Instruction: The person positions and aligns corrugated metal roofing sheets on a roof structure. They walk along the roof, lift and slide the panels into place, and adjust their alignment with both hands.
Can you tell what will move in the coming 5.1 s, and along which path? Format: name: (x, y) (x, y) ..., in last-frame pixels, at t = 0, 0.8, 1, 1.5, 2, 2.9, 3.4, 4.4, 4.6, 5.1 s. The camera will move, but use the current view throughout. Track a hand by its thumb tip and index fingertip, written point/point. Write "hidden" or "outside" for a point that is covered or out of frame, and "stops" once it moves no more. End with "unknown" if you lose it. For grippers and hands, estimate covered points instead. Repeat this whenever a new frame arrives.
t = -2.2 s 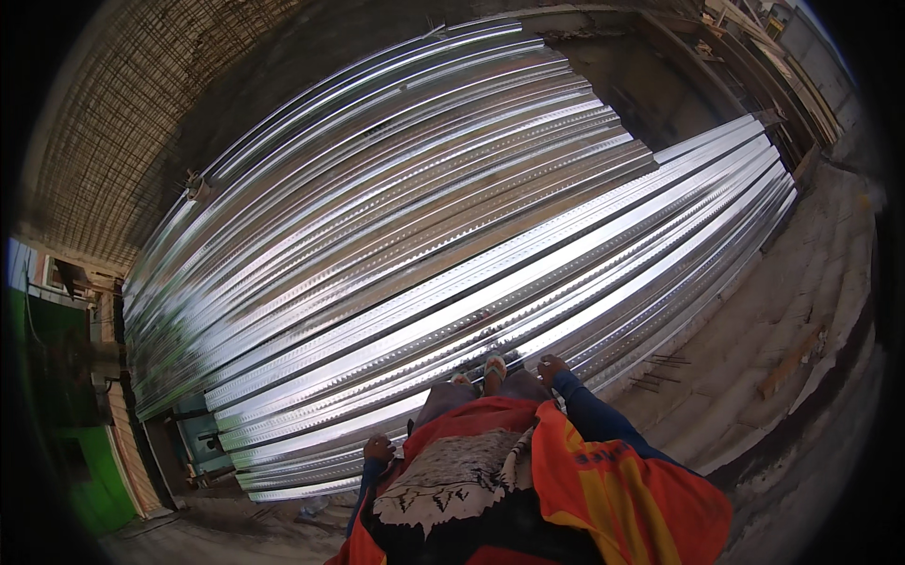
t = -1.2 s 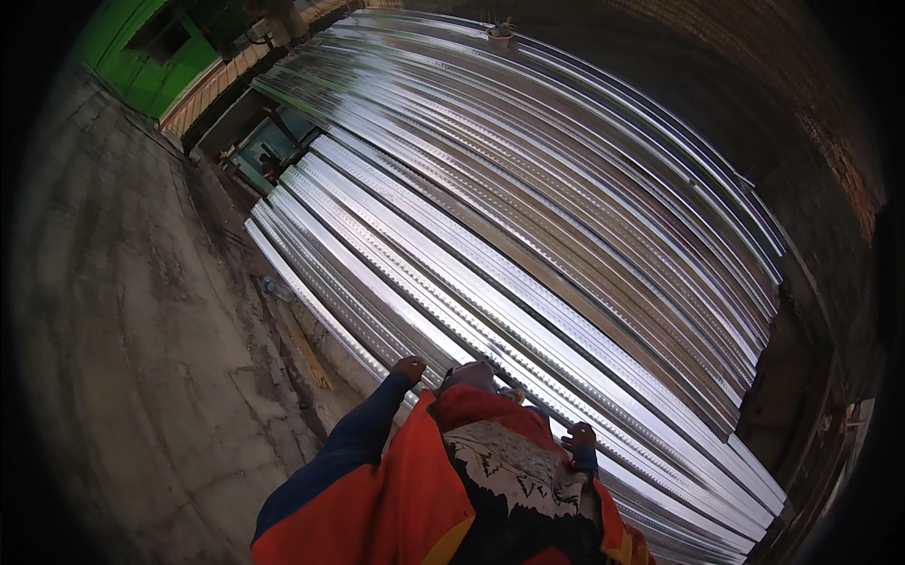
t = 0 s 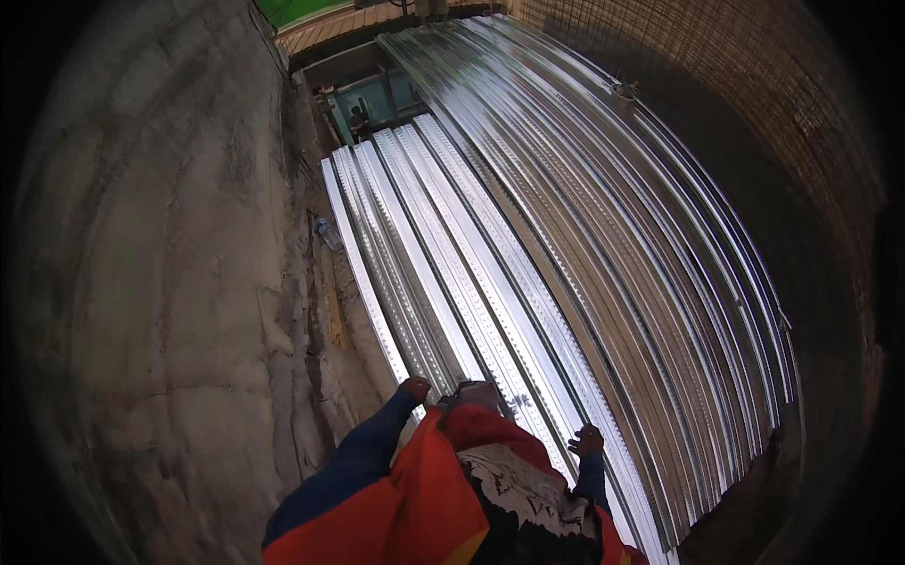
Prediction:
left hand: (429, 385)/(428, 386) (541, 440)/(540, 437) (528, 435)/(529, 430) (593, 455)/(594, 452) (655, 475)/(657, 472) (636, 538)/(634, 534) (689, 549)/(687, 547) outside outside (671, 552)/(670, 548)
right hand: (584, 427)/(585, 424) outside outside/(528, 564) outside outside outside outside outside outside (682, 548)/(682, 546)

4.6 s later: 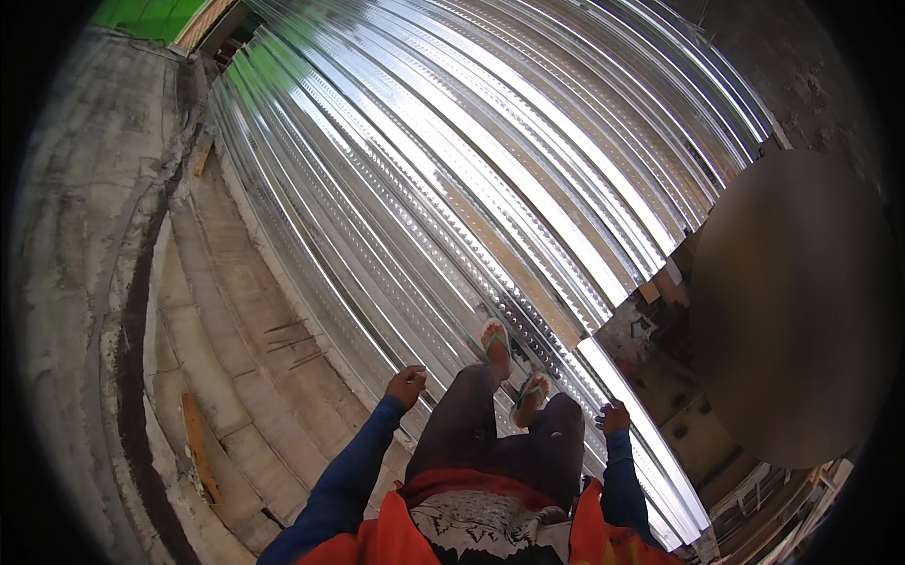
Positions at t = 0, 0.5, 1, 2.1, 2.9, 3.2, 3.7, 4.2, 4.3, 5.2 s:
corrugated metal roofing sheet: (452, 134) (452, 134) (452, 134) (452, 134) (452, 134) (452, 134) (515, 213) (517, 215) (534, 237) (541, 229)
left hand: (423, 373)/(423, 366) (489, 312)/(490, 305) (528, 283)/(532, 274) (513, 313)/(513, 308) (555, 335)/(550, 326) (554, 324)/(539, 323) (559, 324)/(557, 327) (578, 323)/(574, 316) (582, 321)/(580, 313) (602, 318)/(598, 304)
right hand: (604, 406)/(608, 398) (592, 346)/(594, 342) (599, 321)/(606, 322) (600, 352)/(606, 349) (612, 353)/(620, 350) (605, 356)/(614, 356) (585, 332)/(591, 331) (617, 332)/(618, 332) (611, 341)/(616, 339) (592, 344)/(605, 345)

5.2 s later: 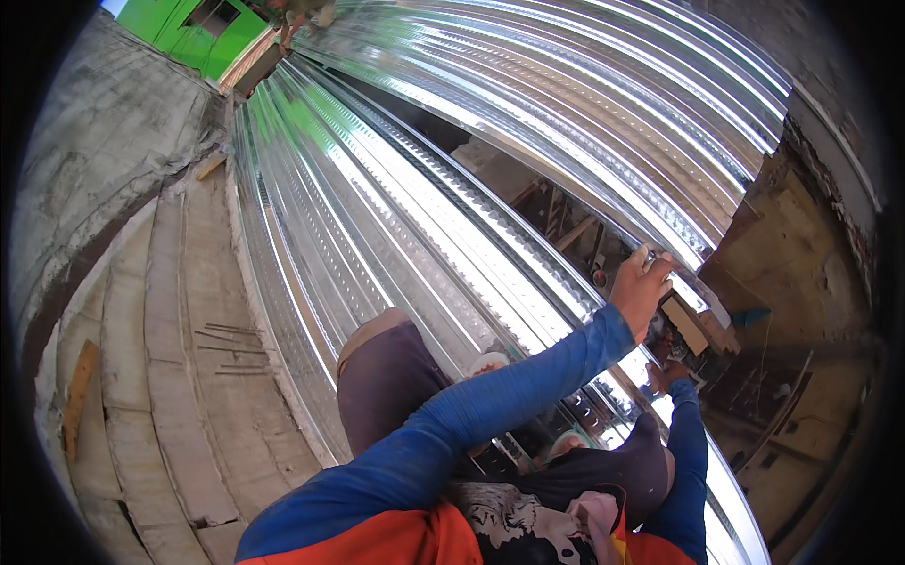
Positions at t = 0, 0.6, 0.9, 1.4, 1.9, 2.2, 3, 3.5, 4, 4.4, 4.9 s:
corrugated metal roofing sheet: (509, 92) (502, 73) (496, 106) (530, 146) (524, 169) (546, 183) (564, 172) (559, 172) (538, 149) (499, 119) (493, 89)
corrugated metal roofing sheet: (417, 268) (417, 268) (417, 268) (417, 268) (417, 268) (417, 268) (417, 268) (417, 268) (417, 268) (435, 316) (417, 313)
left hand: (665, 257)/(651, 249) (673, 245)/(663, 238) (650, 275)/(634, 271) (615, 291)/(606, 299) (595, 296)/(591, 294) (614, 290)/(604, 281) (629, 279)/(629, 272) (628, 272)/(627, 269) (655, 253)/(645, 251) (655, 251)/(646, 247) (690, 228)/(674, 210)
right hand: (647, 366)/(665, 370) (647, 370)/(665, 372) (669, 381)/(682, 370) (656, 399)/(673, 388) (657, 391)/(676, 376) (668, 386)/(680, 374) (661, 371)/(664, 359) (652, 372)/(666, 358) (647, 362)/(670, 365) (659, 368)/(677, 366) (664, 390)/(691, 381)

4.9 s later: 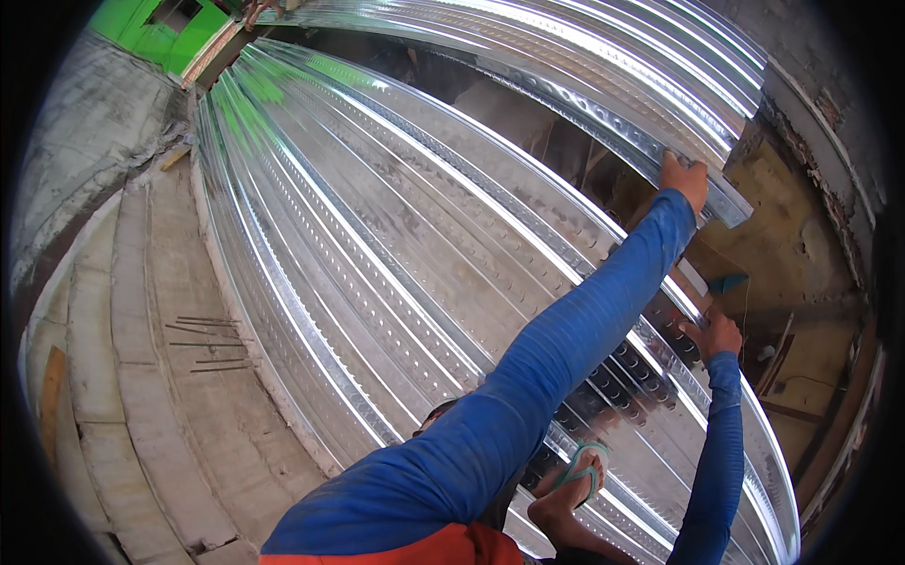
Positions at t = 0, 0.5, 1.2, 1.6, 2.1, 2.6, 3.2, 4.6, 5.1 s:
corrugated metal roofing sheet: (495, 31) (491, 17) (495, 16) (511, 14) (500, 16) (489, 22) (459, 42) (469, 84) (469, 84)
corrugated metal roofing sheet: (431, 261) (424, 251) (394, 266) (405, 253) (391, 270) (381, 259) (356, 263) (264, 246) (288, 267)
left hand: (701, 160)/(679, 148) (707, 158)/(685, 151) (709, 151)/(709, 148) (722, 164)/(720, 154) (726, 147)/(721, 136) (726, 164)/(708, 149) (682, 166)/(672, 173) (657, 401)/(662, 370) (669, 368)/(670, 333)
right hand: (687, 329)/(711, 317) (693, 346)/(718, 332) (691, 375)/(714, 373) (694, 400)/(712, 398) (684, 417)/(699, 421) (672, 467)/(682, 471) (658, 478)/(668, 489) (697, 437)/(716, 435) (700, 410)/(720, 401)

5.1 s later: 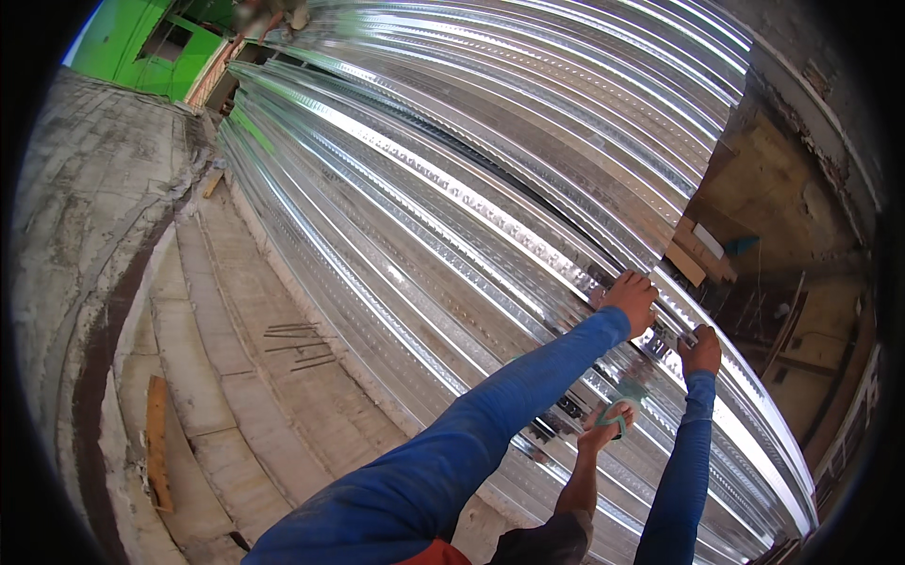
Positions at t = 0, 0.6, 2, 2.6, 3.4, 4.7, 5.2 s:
corrugated metal roofing sheet: (467, 275) (473, 273) (468, 262) (608, 339) (567, 312) (741, 503) (741, 503)
left hand: (654, 312)/(654, 293) (654, 309)/(654, 288) (648, 303)/(649, 294) (654, 265)/(649, 257) (440, 418)/(435, 410) (631, 351)/(627, 346) (670, 509)/(667, 497)
right hand: (683, 342)/(696, 335) (682, 339)/(695, 331) (651, 263)/(658, 257) (720, 326)/(725, 333) (714, 305)/(715, 317) outside outside

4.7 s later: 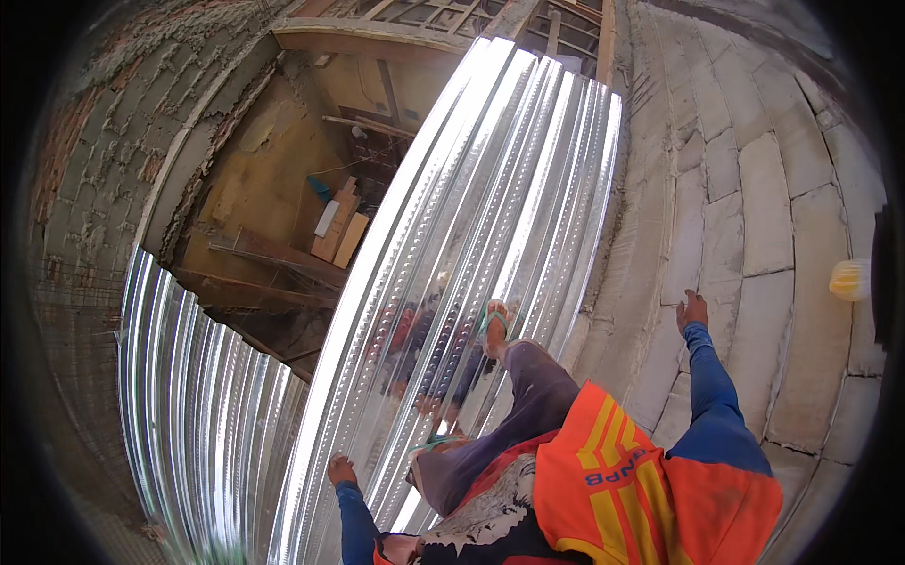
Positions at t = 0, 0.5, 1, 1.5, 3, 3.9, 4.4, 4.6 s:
corrugated metal roofing sheet: (424, 381) (424, 381) (424, 381) (424, 381) (424, 381) (424, 381) (493, 109) (495, 103)
left hand: (342, 456)/(343, 453) (433, 383)/(429, 384) (502, 114)/(499, 118) (525, 115)/(521, 121) (587, 7)/(589, 12) (515, 54)/(514, 56) stops
right hand: (679, 305)/(686, 291) (720, 279)/(725, 269) (711, 252)/(714, 254) (664, 67)/(665, 70) outside (484, 48)/(478, 49) stops

